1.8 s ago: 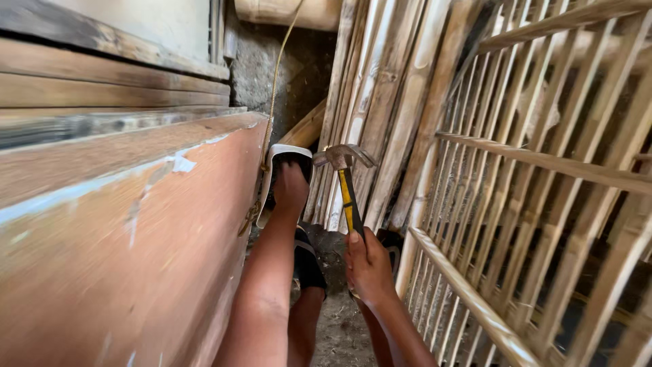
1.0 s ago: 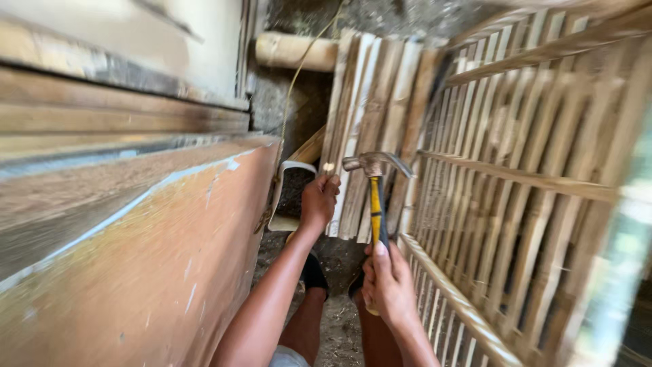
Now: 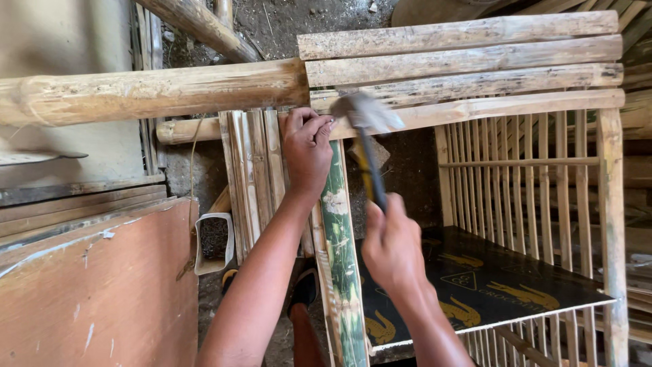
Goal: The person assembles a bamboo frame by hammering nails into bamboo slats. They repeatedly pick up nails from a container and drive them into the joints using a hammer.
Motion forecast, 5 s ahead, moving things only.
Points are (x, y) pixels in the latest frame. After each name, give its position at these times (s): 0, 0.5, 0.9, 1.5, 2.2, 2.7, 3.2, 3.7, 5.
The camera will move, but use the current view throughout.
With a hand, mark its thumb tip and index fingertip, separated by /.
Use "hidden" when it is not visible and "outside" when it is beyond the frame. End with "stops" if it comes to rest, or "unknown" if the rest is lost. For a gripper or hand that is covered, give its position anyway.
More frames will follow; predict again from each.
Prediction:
claw hammer with yellow and black handle: (371, 168) (384, 182) (369, 154) (377, 164) (250, 253) (327, 252) (429, 197) (450, 168) (334, 262)
white plastic container of nails: (213, 243) (213, 243) (213, 243) (213, 243) (226, 238) (230, 249) (384, 67) (392, 55) (368, 59)
left hand: (330, 125)/(328, 120) (330, 142)/(318, 117) (337, 141)/(325, 115) (325, 145)/(310, 127) (210, 232)/(201, 228) (198, 239)/(196, 241) (383, 10)/(385, 14) (412, 26)/outside (285, 212)/(287, 207)
right hand: (376, 201)/(378, 212) (385, 220)/(381, 231) (363, 192)/(364, 205) (369, 207)/(370, 218) (253, 268)/(254, 282) (320, 282)/(313, 290) (420, 231)/(400, 241) (436, 205)/(416, 214) (304, 280)/(311, 284)

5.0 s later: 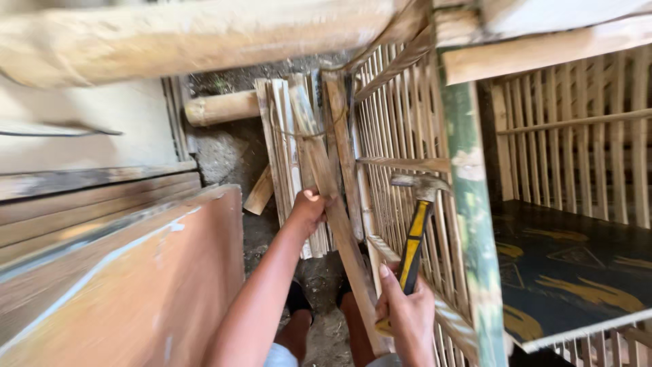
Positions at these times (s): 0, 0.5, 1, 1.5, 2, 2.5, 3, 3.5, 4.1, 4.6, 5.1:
claw hammer with yellow and black handle: (414, 245) (456, 291) outside outside outside outside outside outside outside outside outside
bamboo slat with green-patched end: (334, 214) (321, 251) (438, 133) (527, 100) (496, 108) (481, 111) (491, 109) (480, 111) (478, 100) (460, 104) (460, 101)
left hand: (337, 193)/(336, 188) (285, 207)/(290, 202) (429, 138)/(427, 143) (416, 139)/(414, 106) (377, 146)/(364, 116) (495, 20)/(491, 12) (441, 16)/(437, 13) outside outside outside outside
right hand: (382, 267)/(386, 272) (436, 336)/(441, 341) outside outside outside outside outside outside outside outside outside

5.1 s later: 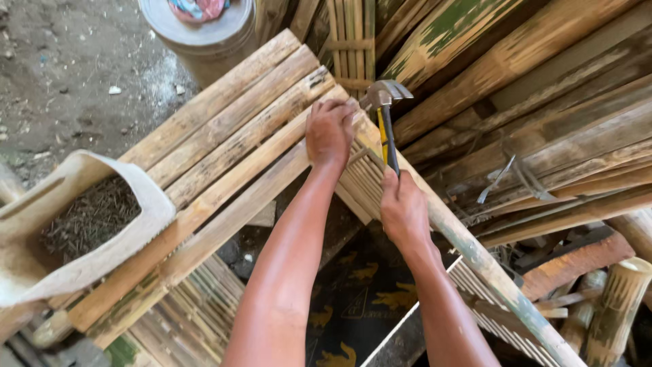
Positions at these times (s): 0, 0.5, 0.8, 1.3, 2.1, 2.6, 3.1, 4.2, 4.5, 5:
claw hammer with yellow and black handle: (387, 141) (418, 145) (425, 150) (415, 142) (236, 247) (230, 297) (200, 337) (211, 317) (183, 330) (223, 310)
bamboo slat with green-patched end: (236, 214) (234, 216) (234, 215) (236, 214) (263, 196) (263, 196) (263, 196) (264, 192) stops
left hand: (348, 114)/(353, 111) (339, 113)/(346, 101) (342, 117)/(348, 100) (343, 107)/(350, 95) (156, 180)/(165, 176) (145, 171)/(144, 165) (119, 305)/(129, 300) (164, 270)/(167, 268) (165, 272)/(169, 269) (169, 280)/(163, 271)
right hand: (391, 174)/(392, 188) (408, 167)/(396, 180) (401, 174)/(395, 184) (402, 174)/(396, 187) (243, 285)/(244, 300) (235, 338)/(235, 356) outside (223, 352)/outside (190, 366)/outside (227, 342)/(240, 351)

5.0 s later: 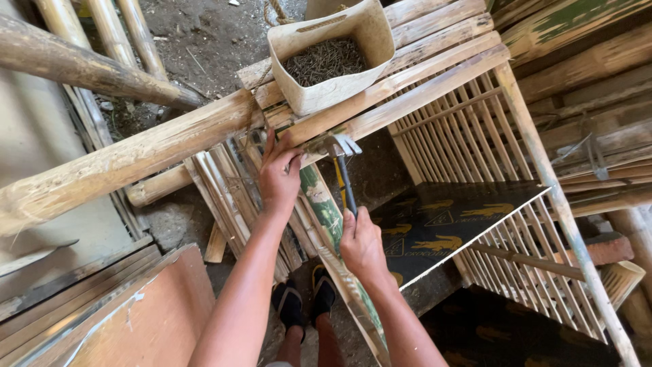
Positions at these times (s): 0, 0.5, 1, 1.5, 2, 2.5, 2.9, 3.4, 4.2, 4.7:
claw hammer with yellow and black handle: (345, 189) (344, 194) (353, 178) (315, 238) (295, 226) (314, 247) (391, 245) (515, 90) (515, 75) (504, 76)
speckled pale bamboo slat: hidden hidden hidden hidden (244, 204) (224, 246) (229, 253) (374, 157) (402, 130) (405, 128)
left hand: (303, 156)/(300, 147) (307, 168)/(295, 154) (305, 166)/(275, 138) (249, 237)/(248, 234) (255, 207)/(239, 209) (235, 230)/(231, 237) (224, 221)/(220, 226) (386, 178)/(388, 177) (291, 207)/(278, 190) (292, 199)/(279, 181)
right hand: (348, 212)/(349, 226) (345, 220)/(349, 225) (351, 203)/(353, 215) (308, 266)/(313, 273) (288, 248)/(292, 250) (302, 272)/(310, 280) (378, 271)/(393, 250) (484, 108)/(498, 94) (491, 84)/(496, 79) (483, 89)/(486, 86)

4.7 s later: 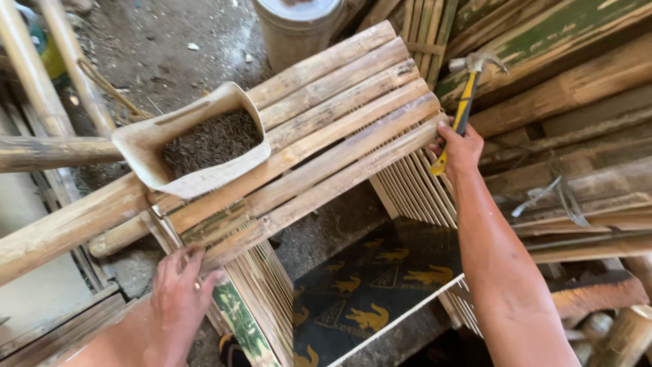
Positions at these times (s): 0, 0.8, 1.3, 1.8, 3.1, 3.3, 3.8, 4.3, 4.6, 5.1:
claw hammer with yellow and black handle: (463, 110) (463, 111) (454, 110) (463, 142) (448, 148) (481, 154) (314, 207) (296, 238) (278, 270) (277, 272)
speckled pale bamboo slat: (326, 191) (328, 191) (318, 195) (319, 195) (317, 194) (323, 194) (323, 194) (323, 194) (323, 194) (342, 176)
left hand: (214, 267)/(200, 249) (222, 124)/(221, 122) (423, 108)/(428, 104) (429, 119)/(430, 116) (412, 114)/(423, 101) (403, 113)/(413, 98) (241, 142)/(233, 127) (237, 112)/(237, 116) (209, 170)/(208, 172) (244, 231)/(244, 225)
right hand: (441, 124)/(446, 120) (437, 121)/(443, 118) (429, 116)/(433, 112) (441, 149)/(444, 155) (442, 165)/(446, 177) (464, 186)/(456, 196) (313, 236)/(313, 252) (297, 266)/(294, 280) (278, 305)/(285, 302) (278, 303)/(285, 308)

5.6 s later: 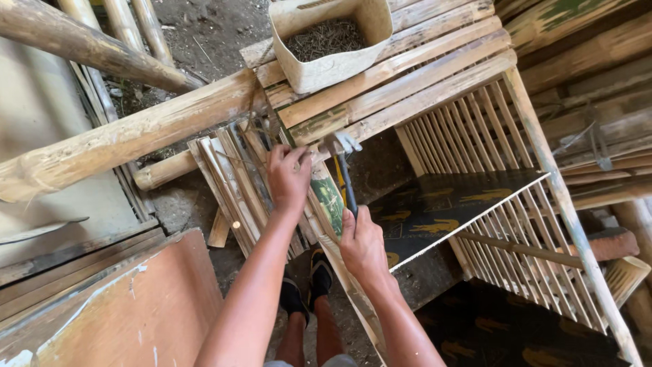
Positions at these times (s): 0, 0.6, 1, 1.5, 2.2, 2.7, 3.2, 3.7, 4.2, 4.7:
claw hammer with yellow and black handle: (345, 186) (343, 189) (343, 176) (327, 227) (299, 212) (328, 237) (493, 135) (524, 86) (512, 87) (515, 92)
tan bamboo slat: hidden hidden hidden hidden (243, 199) (245, 212) (338, 156) (393, 138) (393, 138) (393, 144)
left hand: (315, 158)/(305, 149) (315, 168)/(304, 151) (319, 169)/(305, 150) (277, 218)/(274, 213) (257, 202)/(247, 205) (212, 194)/(220, 191) (251, 162)/(258, 163) (315, 199)/(297, 181) (298, 198)/(289, 182) (310, 42)/(304, 46)
right hand: (347, 212)/(351, 220) (344, 206)/(350, 210) (346, 208)/(353, 215) (307, 236)/(311, 239) (284, 221)/(288, 226) (322, 255)/(329, 252) (462, 141)/(468, 130) (499, 81)/(509, 72) (489, 87)/(495, 85) (491, 86)/(497, 83)

